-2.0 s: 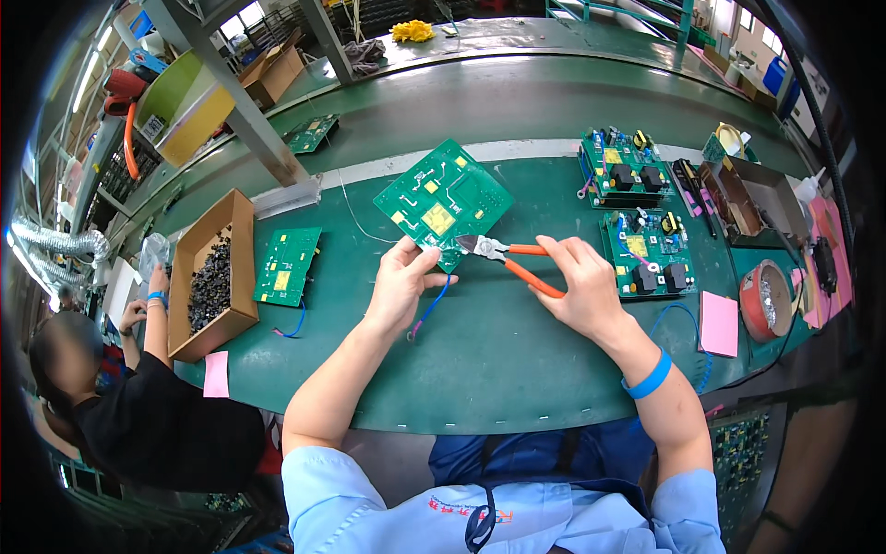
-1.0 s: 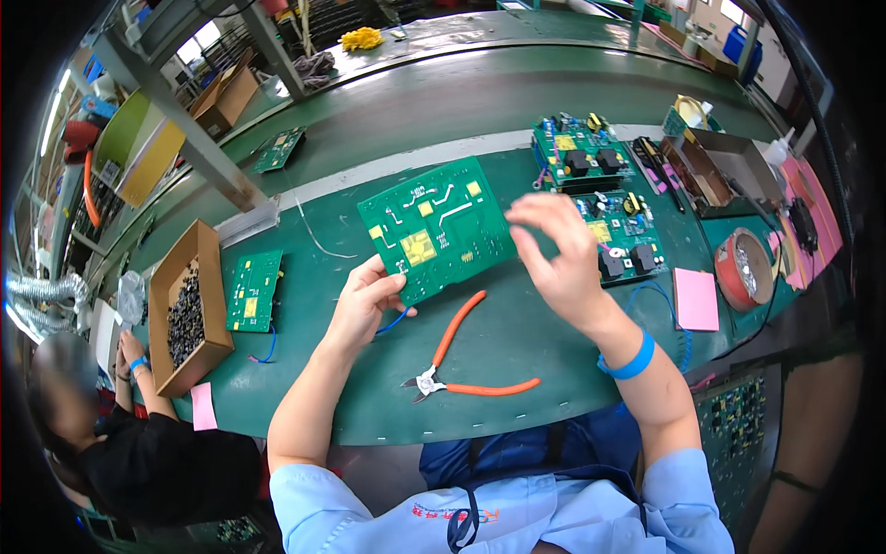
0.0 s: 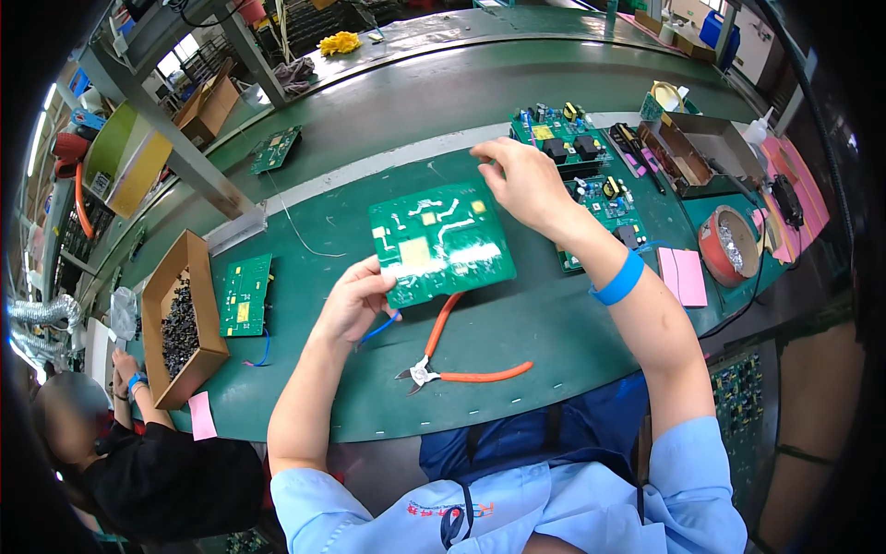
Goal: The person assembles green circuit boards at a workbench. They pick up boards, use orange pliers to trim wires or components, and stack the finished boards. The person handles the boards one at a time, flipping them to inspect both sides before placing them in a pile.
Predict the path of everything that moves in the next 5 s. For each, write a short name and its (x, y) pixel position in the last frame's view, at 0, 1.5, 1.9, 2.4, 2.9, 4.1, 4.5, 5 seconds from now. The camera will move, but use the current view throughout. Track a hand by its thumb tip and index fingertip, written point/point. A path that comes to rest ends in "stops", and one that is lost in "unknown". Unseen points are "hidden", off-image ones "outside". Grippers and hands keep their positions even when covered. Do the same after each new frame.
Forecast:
green circuit board with blue wire: (442, 244) (498, 293) (592, 218) (591, 221) (598, 217) stops
green circuit board with blue wire: (275, 150) (275, 150) (275, 150) (275, 150) (310, 132) (322, 116) (405, 221) (425, 244)
left hand: (393, 276)/(408, 261) (422, 310)/(452, 293) (413, 288)/(424, 269) (400, 267)/(406, 250) (315, 150)/(309, 154) (301, 134)/(305, 130) (352, 248)/(364, 230) (405, 280)/(405, 254)
right hand: (480, 165)/(481, 162) (552, 337)/(537, 307) (625, 265)/(622, 238) (618, 265)/(619, 224) (473, 349)/(462, 324) (479, 345)/(470, 326) (481, 247)/(461, 234) (475, 241)/(455, 235)

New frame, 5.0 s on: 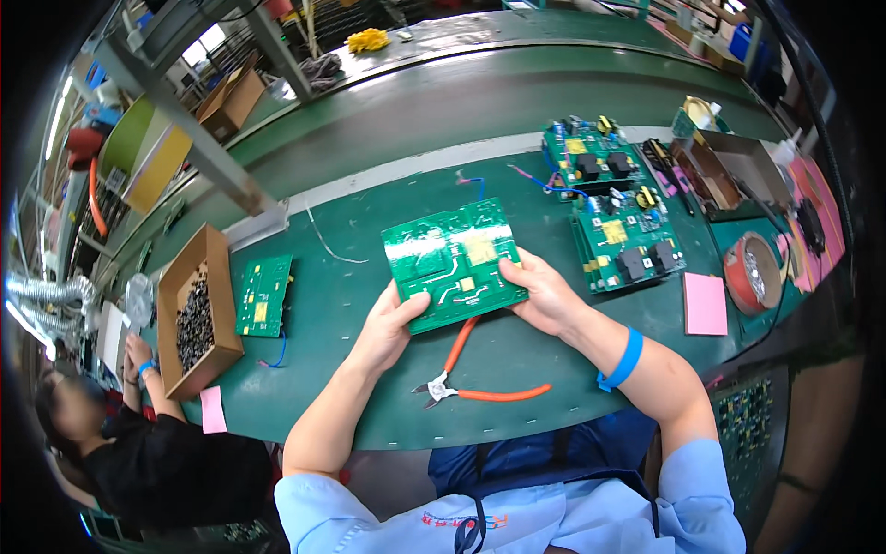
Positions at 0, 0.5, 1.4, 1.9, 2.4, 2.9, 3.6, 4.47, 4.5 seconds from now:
orange-handled cutting pliers: (462, 377) (462, 377) (462, 377) (462, 377) (459, 380) (442, 357) (464, 275) (453, 282) (454, 279)
green circuit board with blue wire: (454, 263) (452, 269) (458, 359) (376, 258) (395, 248) (384, 260) (400, 251) stops
left hand: (429, 293)/(430, 265) (431, 295)/(432, 265) (399, 278)/(452, 300) (312, 250)/(344, 241) (296, 251)/(349, 247) (330, 251)/(354, 249) (363, 261)/(389, 246) stops
right hand: (503, 257)/(483, 248) (505, 258)/(484, 252) (483, 326)/(464, 324) (489, 387)/(455, 315) (488, 405)/(446, 338) (465, 371)/(468, 333) (505, 292)/(493, 244) (492, 305)/(482, 265) (491, 305)/(482, 262)

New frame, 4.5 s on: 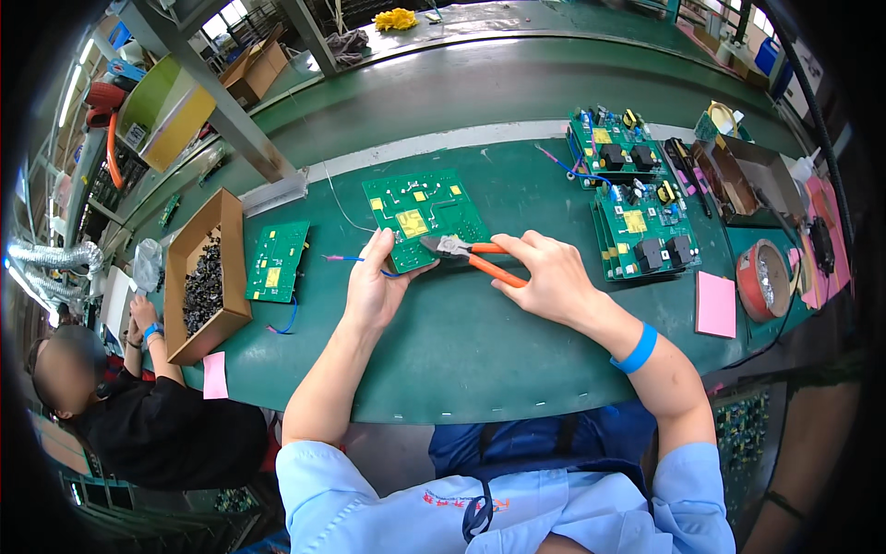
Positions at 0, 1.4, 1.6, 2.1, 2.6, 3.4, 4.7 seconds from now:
orange-handled cutting pliers: (475, 255) (464, 349) stops
green circuit board with blue wire: (424, 219) (432, 211) (447, 214) (457, 224) (430, 228) (456, 210) (456, 241)
left hand: (386, 229)/(406, 215) (368, 230)/(399, 214) (381, 234)/(414, 217) (392, 238)/(424, 221) (351, 227)/(383, 218) (383, 227)/(405, 227) (413, 239)/(434, 236)
right hand: (508, 285)/(504, 241) (510, 266)/(508, 234) (522, 243)/(508, 227) (526, 242)/(506, 234) (495, 244)/(481, 242) (516, 241)/(502, 231) (525, 240)/(504, 236)

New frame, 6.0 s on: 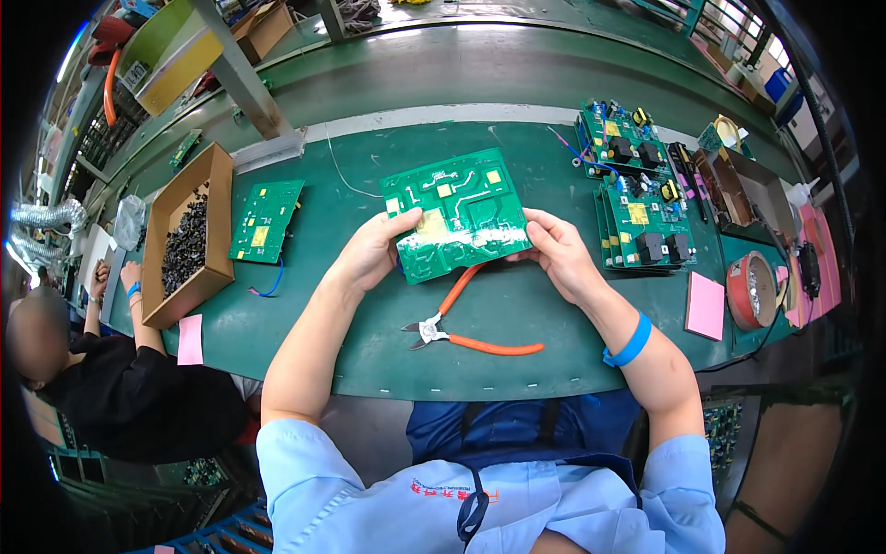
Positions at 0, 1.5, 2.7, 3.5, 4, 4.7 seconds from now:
green circuit board with blue wire: (455, 215) (482, 233) (488, 205) (476, 223) (477, 226) (475, 217)
left hand: (417, 208)/(436, 209) (441, 250)/(456, 230) (367, 181)/(440, 203) (397, 195)/(442, 198) (417, 216)/(442, 217) (431, 225)/(443, 217)
right hand: (529, 220)/(506, 211) (576, 216)/(530, 225) (560, 227)/(539, 213) (551, 235)/(530, 224) stops

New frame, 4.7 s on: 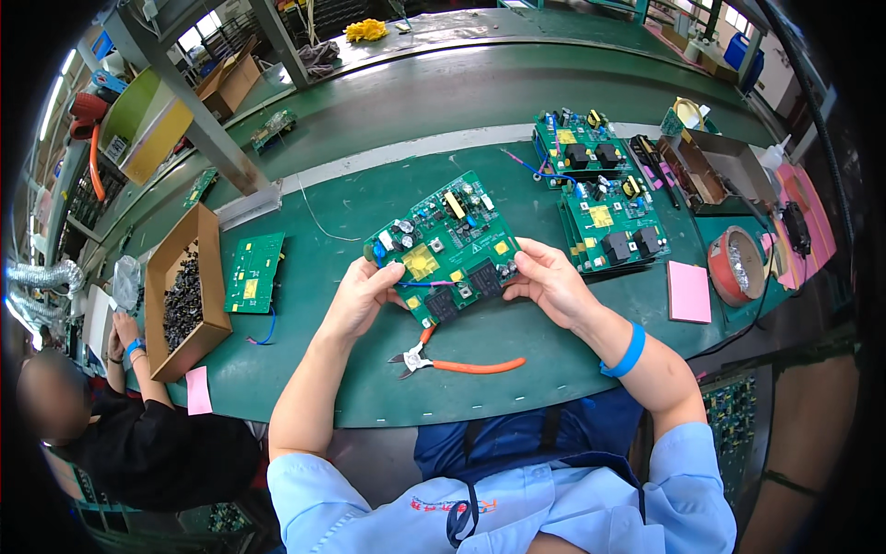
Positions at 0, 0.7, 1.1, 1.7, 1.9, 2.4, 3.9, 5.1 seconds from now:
orange-handled cutting pliers: (439, 357) (439, 357) (439, 357) (439, 357) (439, 357) (439, 357) (438, 343) (443, 320)
green circuit board with blue wire: (444, 248) (439, 260) (436, 263) (555, 177) (608, 120) (579, 137) stops
green circuit board with blue wire: (273, 129) (273, 129) (273, 129) (273, 129) (273, 129) (273, 129) (273, 129) (341, 97)
left hand: (402, 263)/(414, 253) (401, 260)/(416, 256) (404, 284)/(406, 254) (392, 262)/(410, 255) (404, 262)/(415, 258) (408, 266)/(417, 262) (359, 130)/(361, 136) (319, 108)/(308, 117)
right hand: (518, 254)/(497, 243) (492, 304)/(470, 277) (484, 311)/(466, 293) (591, 239)/(586, 213) (637, 167)/(628, 141) (607, 168)/(595, 147) (464, 366)/(443, 321) (449, 372)/(440, 326)

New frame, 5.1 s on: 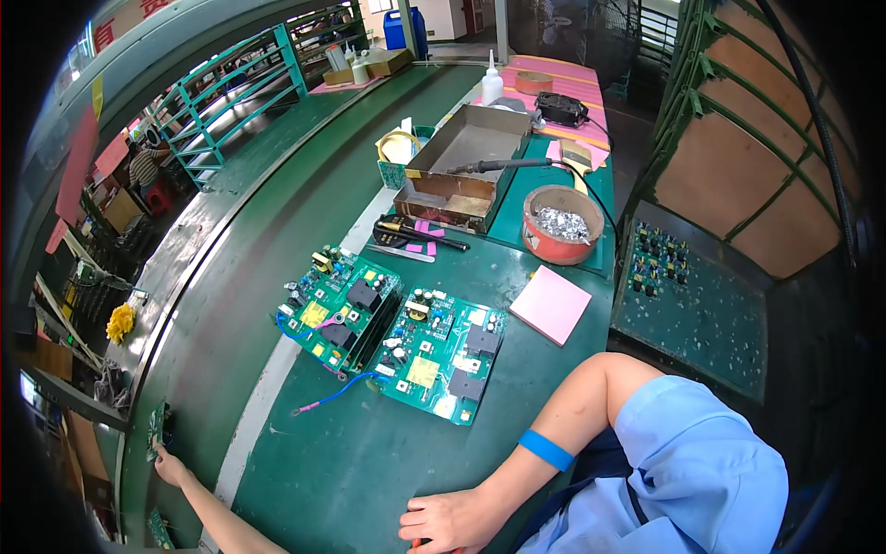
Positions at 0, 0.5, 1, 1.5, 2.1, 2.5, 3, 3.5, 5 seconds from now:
orange-handled cutting pliers: (417, 546) outside outside stops
green circuit board with blue wire: (159, 429) (174, 442) outside outside outside outside outside stops
left hand: (156, 439)/(158, 450) (164, 460)/(164, 451) (286, 552)/(268, 534) outside/(317, 534) (334, 553)/(321, 534) (339, 551)/(323, 534) outside/(319, 529) (321, 553)/(323, 529) outside/(325, 531)
right hand: outside outside/(422, 546) (413, 527)/(379, 507) (376, 463)/(357, 462) stops

